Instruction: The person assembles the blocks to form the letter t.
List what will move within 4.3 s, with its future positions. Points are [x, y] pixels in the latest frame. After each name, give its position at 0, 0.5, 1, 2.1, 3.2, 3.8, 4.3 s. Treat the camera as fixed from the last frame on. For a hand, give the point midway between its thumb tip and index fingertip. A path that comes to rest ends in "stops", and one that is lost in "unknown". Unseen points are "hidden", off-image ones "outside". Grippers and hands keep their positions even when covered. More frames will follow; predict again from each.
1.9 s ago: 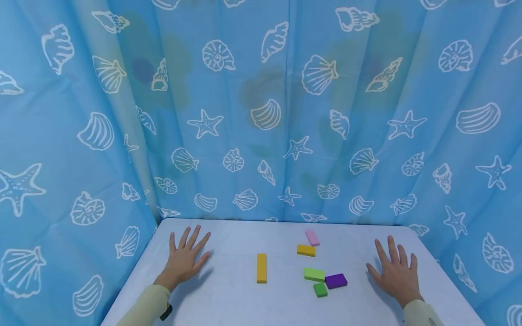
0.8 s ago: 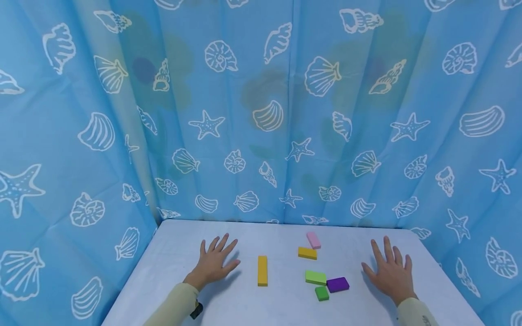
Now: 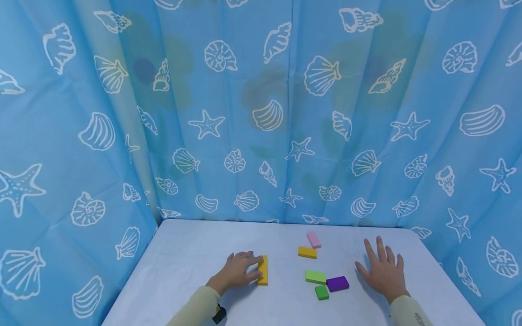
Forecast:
right hand: [361, 249] [352, 247] [339, 245] [317, 245] [309, 245] [307, 245] [309, 250]

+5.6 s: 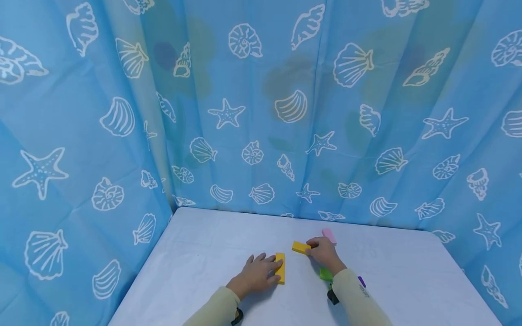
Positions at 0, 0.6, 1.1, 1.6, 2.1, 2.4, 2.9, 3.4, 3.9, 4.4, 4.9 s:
short yellow block: [302, 248] [298, 248] [292, 248] [289, 248] [286, 248] [283, 247] [278, 246] [275, 247] stops
right hand: [309, 244] [306, 244] [301, 244] [298, 244] [294, 243] [291, 243] [287, 243] [284, 243] stops

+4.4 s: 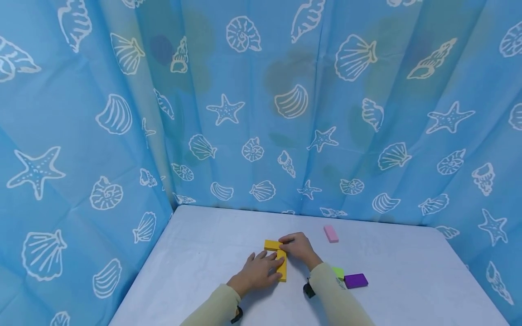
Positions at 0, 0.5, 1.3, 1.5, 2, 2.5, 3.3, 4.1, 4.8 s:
right hand: [283, 241] [282, 242] [283, 241] [282, 242] [284, 238] [292, 238] [312, 238] [326, 255] [331, 262]

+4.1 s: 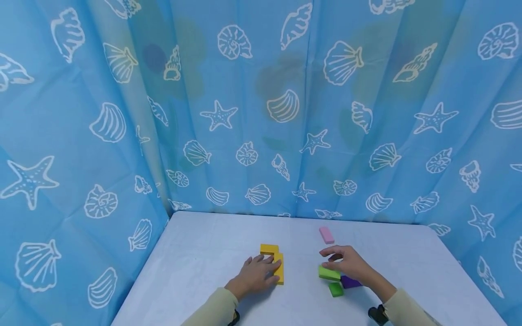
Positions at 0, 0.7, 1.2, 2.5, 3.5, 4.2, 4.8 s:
light green rectangular block: [329, 273] [329, 273] [328, 272] [326, 265] [316, 259] [309, 254] [305, 252]
right hand: [322, 256] [327, 262] [327, 266] [328, 261] [321, 254] [315, 249] [313, 247]

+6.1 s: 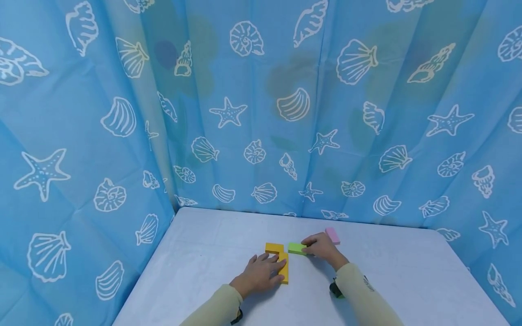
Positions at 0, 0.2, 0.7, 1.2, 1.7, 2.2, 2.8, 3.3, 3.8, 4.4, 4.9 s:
right hand: [304, 243] [303, 244] [300, 244] [300, 244] [299, 245] [300, 246] [300, 245] [299, 245] [304, 243] [333, 241] [343, 241]

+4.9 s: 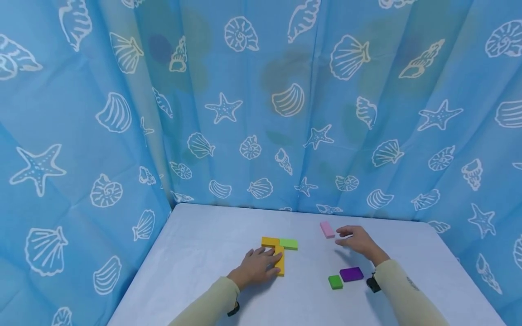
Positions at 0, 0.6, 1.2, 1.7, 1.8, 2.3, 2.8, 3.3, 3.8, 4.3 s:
right hand: [337, 234] [338, 233] [338, 232] [340, 230] [340, 229] [341, 229] [341, 229] [334, 225] [330, 225] [326, 225]

